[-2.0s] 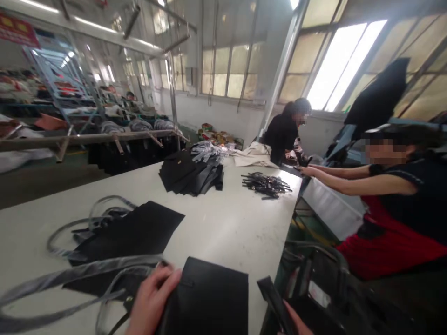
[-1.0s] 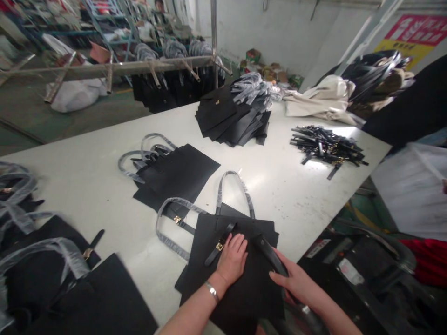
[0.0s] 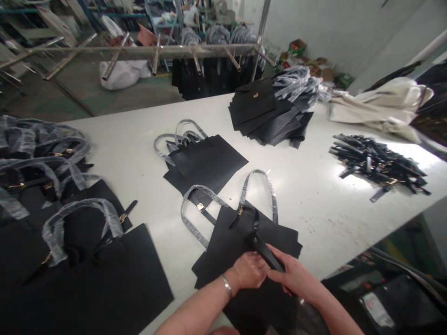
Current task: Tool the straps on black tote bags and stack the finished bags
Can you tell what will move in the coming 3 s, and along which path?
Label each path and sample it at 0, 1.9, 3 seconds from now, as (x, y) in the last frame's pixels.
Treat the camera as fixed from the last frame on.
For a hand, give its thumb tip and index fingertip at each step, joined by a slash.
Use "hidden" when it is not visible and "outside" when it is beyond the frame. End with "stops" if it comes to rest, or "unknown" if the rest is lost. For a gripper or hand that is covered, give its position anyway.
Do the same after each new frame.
black tote bag panel with buckle strap: (250, 261) (242, 268) (244, 282)
left hand: (266, 274)/(264, 270) (236, 216)/(233, 223) (247, 251)/(246, 248)
right hand: (269, 267)/(262, 243) (273, 272)/(275, 243) (270, 276)/(275, 248)

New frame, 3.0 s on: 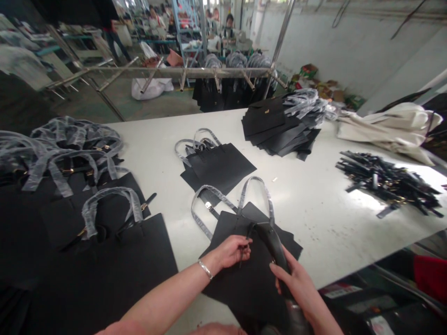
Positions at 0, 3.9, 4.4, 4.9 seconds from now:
black handheld thread trimmer: (277, 254) hidden hidden (307, 270)
black tote bag panel with buckle strap: (248, 268) hidden (120, 254) (120, 254)
black tote bag panel with buckle strap: (213, 244) (213, 244) (260, 235) (264, 255)

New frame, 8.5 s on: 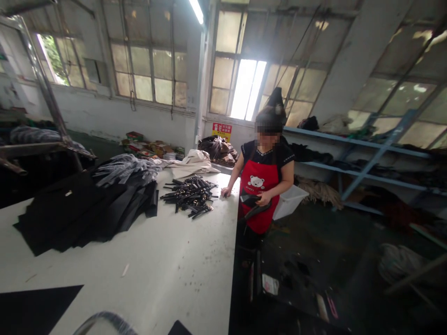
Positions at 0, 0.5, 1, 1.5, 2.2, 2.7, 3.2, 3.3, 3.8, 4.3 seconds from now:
black handheld thread trimmer: hidden hidden outside outside outside outside outside outside (277, 310) outside

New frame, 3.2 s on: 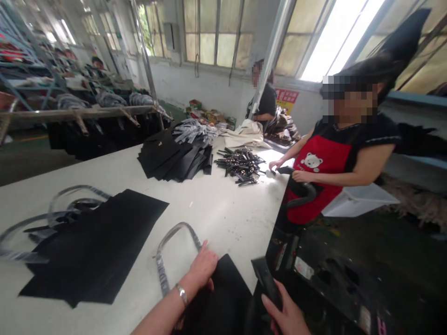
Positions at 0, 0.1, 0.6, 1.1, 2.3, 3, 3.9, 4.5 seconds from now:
black handheld thread trimmer: (268, 283) (278, 289) (315, 288) (260, 291) (220, 293) (210, 270) (196, 283) (239, 275)
black tote bag panel with buckle strap: (220, 302) (221, 294) (263, 311) (223, 308) (210, 302) (210, 302) (210, 302) (205, 317)
left hand: (213, 294)/(213, 267) (210, 291)/(212, 272) (207, 277)/(215, 281) (204, 319)/(211, 298) (222, 324)/(225, 312) (223, 326)/(226, 322) outside (183, 277)/(184, 283)
right hand: (264, 292)/(269, 281) (274, 302)/(278, 291) (311, 298)/(313, 292) (256, 305)/(260, 286) (215, 302)/(218, 282) (206, 289)/(213, 265) (191, 298)/(199, 270) (228, 274)/(233, 263)

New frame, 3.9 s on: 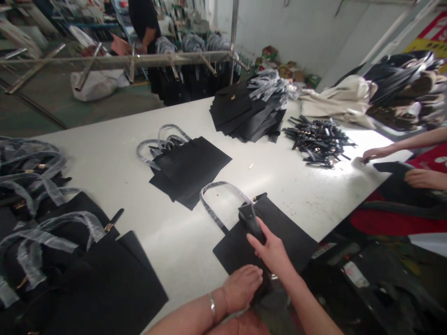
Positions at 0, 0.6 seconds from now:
black handheld thread trimmer: (254, 228) (291, 243)
left hand: (257, 295)/(265, 285) (240, 219)/(239, 223)
right hand: (251, 236)/(256, 220) (282, 236)/(284, 230)

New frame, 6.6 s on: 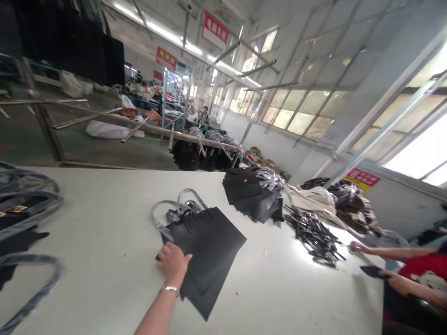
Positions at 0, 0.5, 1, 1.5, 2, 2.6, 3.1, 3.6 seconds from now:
stack of black tote bag panels: (203, 253) (224, 260) outside outside stops
left hand: (188, 252)/(171, 244) (191, 261)/(190, 257) outside/(210, 315) outside outside outside outside outside

